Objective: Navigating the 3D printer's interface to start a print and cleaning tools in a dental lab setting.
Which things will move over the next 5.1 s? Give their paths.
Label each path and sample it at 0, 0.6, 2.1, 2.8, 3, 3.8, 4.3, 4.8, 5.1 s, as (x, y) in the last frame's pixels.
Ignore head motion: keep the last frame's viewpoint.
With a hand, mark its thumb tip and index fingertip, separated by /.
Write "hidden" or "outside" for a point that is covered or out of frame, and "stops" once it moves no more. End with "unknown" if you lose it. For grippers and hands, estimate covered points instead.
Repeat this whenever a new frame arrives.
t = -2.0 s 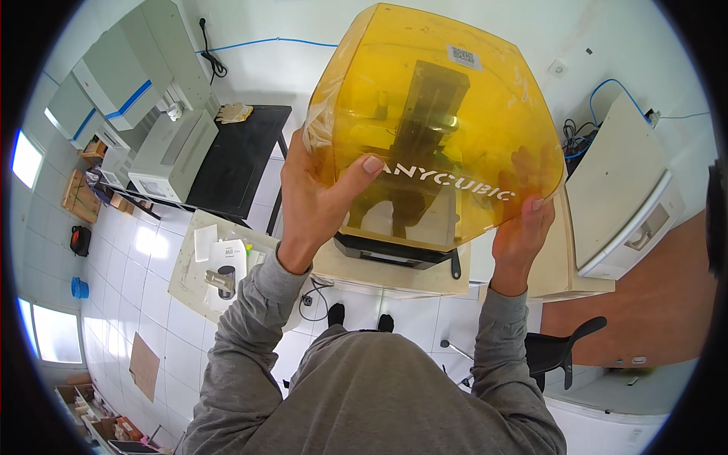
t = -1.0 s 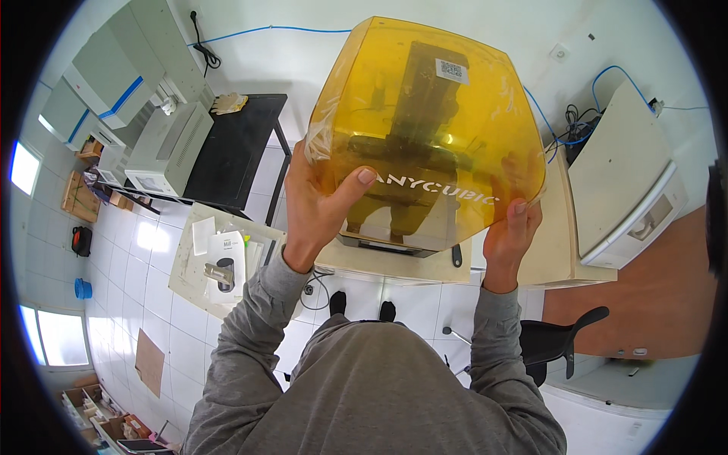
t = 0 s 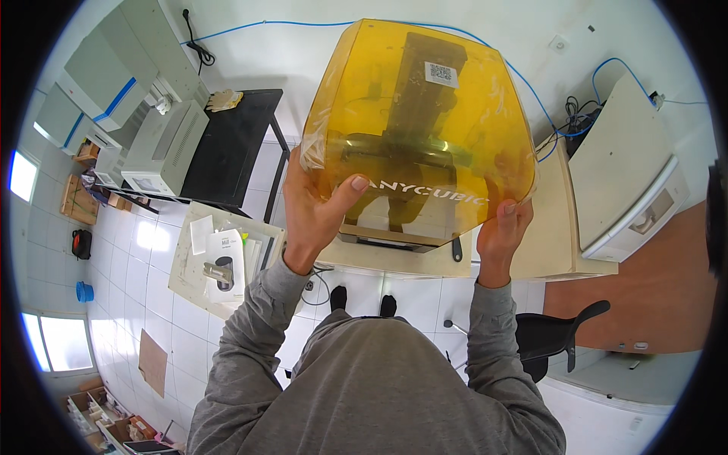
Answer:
yellow transparent printer cover: (416, 134) (417, 133) (388, 139) stops
black plastic scraper: (456, 246) (456, 246) (456, 246) (450, 234) (456, 235) (457, 249) (463, 246) (470, 256) (484, 268)
left hand: (363, 175)/(332, 135) (344, 230)/(323, 185) (323, 273)/(319, 254) (337, 275)/(327, 257) (378, 303)/(373, 289) (450, 264)/(453, 266) (449, 260)/(449, 266) (457, 267)/(457, 275) (479, 279)/(478, 288)
right hand: (512, 200)/(514, 164) (451, 242)/(465, 213) (466, 222)/(468, 219) (440, 256)/(451, 249) (451, 255)/(455, 252) (483, 248)/(479, 246) (493, 283)/(492, 282) (488, 279)/(484, 281) (478, 269)/(474, 271)

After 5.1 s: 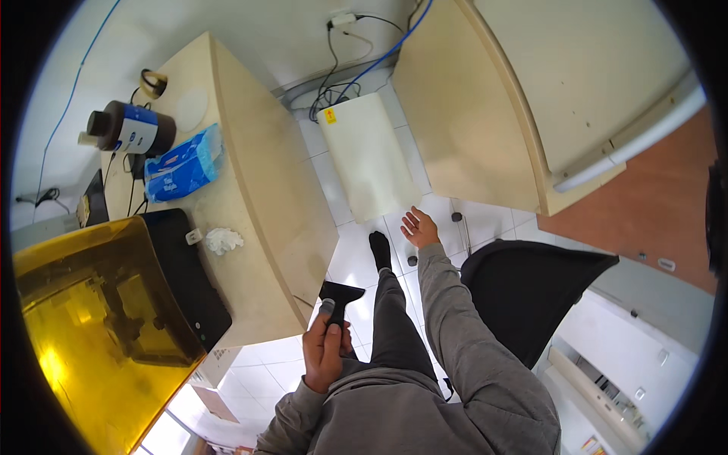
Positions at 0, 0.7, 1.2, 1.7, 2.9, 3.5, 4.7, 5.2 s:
black plastic scraper: (338, 305) (286, 317) (256, 316) (251, 317) (259, 317) (269, 317) (290, 349) (286, 344)
crumpled white tissue: (224, 240) (224, 240) (224, 240) hidden (256, 312) (307, 309) (280, 288) (268, 344)
left hand: (334, 323)/(344, 329) (293, 344)/(307, 344) (269, 337)/(283, 340) (265, 338)/(279, 340) (272, 339)/(279, 335) (268, 331)/(268, 318) (290, 358)/(287, 343) (287, 351)/(285, 337)
right hand: (415, 207)/(414, 208) (297, 268)/(306, 259) (257, 213)/(265, 202) (251, 222)/(254, 207) (269, 301)/(255, 301) (333, 296)/(321, 285) (309, 271)/(287, 267) (307, 331)/(276, 336)

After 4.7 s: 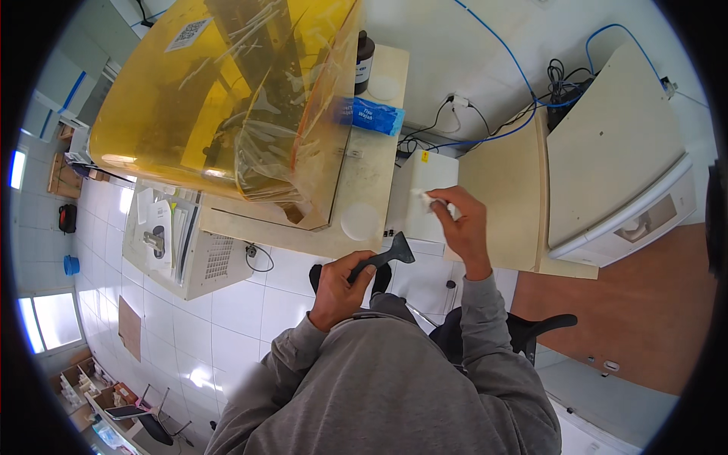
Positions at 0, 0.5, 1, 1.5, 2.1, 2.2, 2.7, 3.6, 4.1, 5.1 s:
black plastic scraper: (386, 256) (380, 254) (368, 235) (367, 235) (370, 240) (371, 241) (372, 247) (367, 238) (367, 239) (354, 231)
crumpled white tissue: (430, 201) (390, 236) (401, 272) (419, 233) (415, 238) (418, 236) (389, 226) (403, 267) (402, 268) (410, 258)
left hand: (372, 269)/(372, 258) (371, 263)/(372, 254) (356, 251)/(356, 243) (354, 250)/(353, 243) (358, 253)/(356, 248) (359, 255)/(356, 249) (362, 258)/(360, 252) (357, 253)/(356, 247) (358, 252)/(356, 248) (352, 249)/(341, 240)
right hand: (437, 207)/(432, 196) (412, 244)/(396, 235) (424, 271)/(410, 268) (432, 239)/(425, 232) (417, 247)/(423, 232) (418, 248)/(425, 231) (397, 236)/(391, 222) (409, 269)/(397, 228) (403, 269)/(388, 228) (407, 258)/(409, 238)

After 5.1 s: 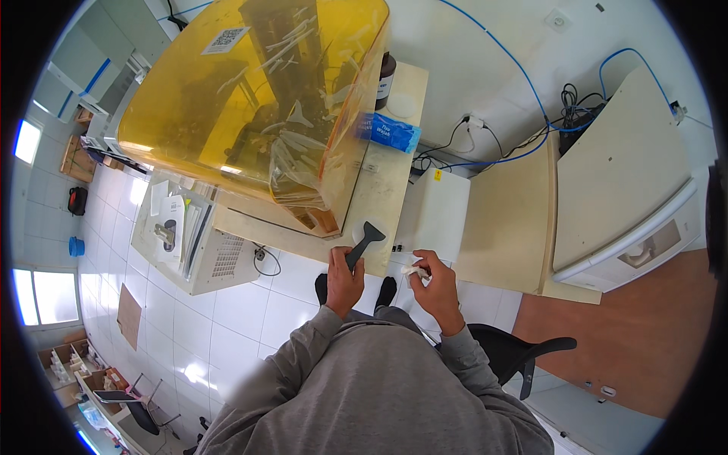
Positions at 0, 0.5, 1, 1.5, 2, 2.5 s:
crumpled white tissue: (416, 273) (415, 269) (423, 226) hidden hidden hidden
left hand: (360, 260)/(351, 251) (374, 256)/(358, 243) (338, 284)/(336, 275) (279, 338)/(280, 342) (273, 298)/(273, 298) (263, 329)/(264, 332)
right hand: (414, 273)/(417, 254) (410, 271)/(413, 252) (425, 229)/(428, 213) (405, 188)/(405, 181) (456, 184)/(452, 175) (416, 270)/(417, 263)

